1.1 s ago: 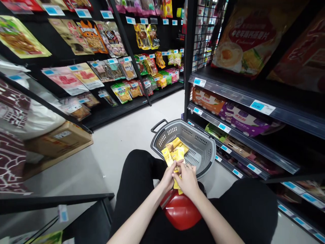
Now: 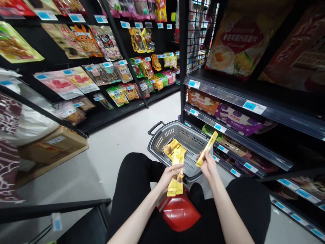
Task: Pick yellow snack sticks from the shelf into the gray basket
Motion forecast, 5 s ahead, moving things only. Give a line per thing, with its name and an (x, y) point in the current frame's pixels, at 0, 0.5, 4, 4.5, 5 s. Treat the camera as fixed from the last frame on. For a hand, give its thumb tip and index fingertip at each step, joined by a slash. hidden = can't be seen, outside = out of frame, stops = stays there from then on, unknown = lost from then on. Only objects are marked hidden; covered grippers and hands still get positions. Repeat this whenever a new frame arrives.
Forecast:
bunch of yellow snack sticks: (176, 173) (177, 176) (159, 135) stops
yellow snack stick: (207, 149) (190, 157) hidden hidden hidden
left hand: (182, 171)/(184, 164) (185, 173)/(184, 178) (161, 136)/(156, 130) (161, 137)/(156, 130) (162, 137)/(160, 134)
right hand: (205, 151)/(202, 152) (187, 160)/(187, 163) unknown

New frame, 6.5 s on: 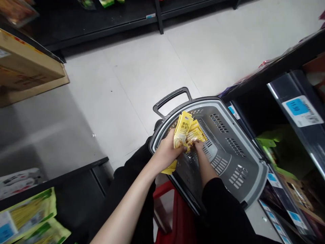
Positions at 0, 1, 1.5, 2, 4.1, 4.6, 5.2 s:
right hand: (193, 137)/(192, 140) (191, 139)/(193, 141) (184, 144)/(183, 141) (184, 145)/(183, 145) unknown

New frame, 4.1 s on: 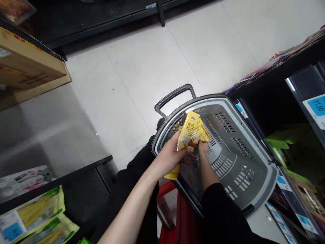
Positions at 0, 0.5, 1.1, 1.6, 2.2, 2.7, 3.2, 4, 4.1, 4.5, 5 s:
bunch of yellow snack sticks: (184, 140) (185, 140) (186, 140) (191, 145) (183, 148) (181, 147) stops
yellow snack stick: hidden hidden hidden (202, 147) hidden (218, 176) (197, 145) (199, 144) stops
left hand: (193, 151)/(192, 135) (193, 151)/(193, 137) (194, 151)/(194, 134) (198, 147)/(197, 149) (194, 141)/(192, 143) (191, 138)/(188, 143) (188, 138)/(188, 143) (189, 139)/(190, 142) (189, 138)/(190, 142) (189, 139)/(190, 142) (191, 140)/(192, 142)

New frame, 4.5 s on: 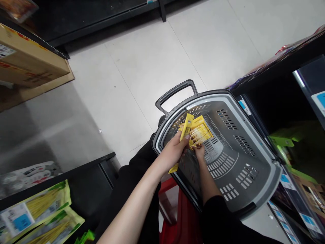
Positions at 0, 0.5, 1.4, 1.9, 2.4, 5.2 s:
bunch of yellow snack sticks: (182, 141) (183, 141) (184, 143) (184, 143) (191, 150) (196, 136)
left hand: (190, 135)/(191, 138) (192, 136)/(193, 138) (193, 138)/(193, 139) (194, 138)/(193, 139) (203, 148)/(205, 150) (192, 147)/(190, 141)
right hand: (193, 146)/(197, 145) (197, 147)/(199, 144) (197, 142)/(198, 145) (193, 141)/(202, 137) (209, 140)/(200, 135) (192, 140)/(195, 139)

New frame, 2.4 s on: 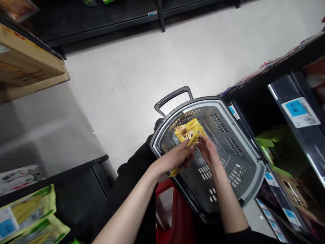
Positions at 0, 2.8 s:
bunch of yellow snack sticks: (186, 149) (191, 139)
left hand: (197, 146)/(198, 148) (187, 146)/(186, 142)
right hand: (202, 140)/(194, 136) (187, 143)/(190, 142)

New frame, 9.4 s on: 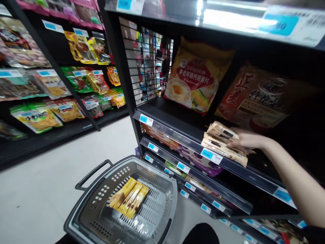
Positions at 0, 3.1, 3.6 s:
bunch of beige snack sticks: hidden (210, 206) (223, 128)

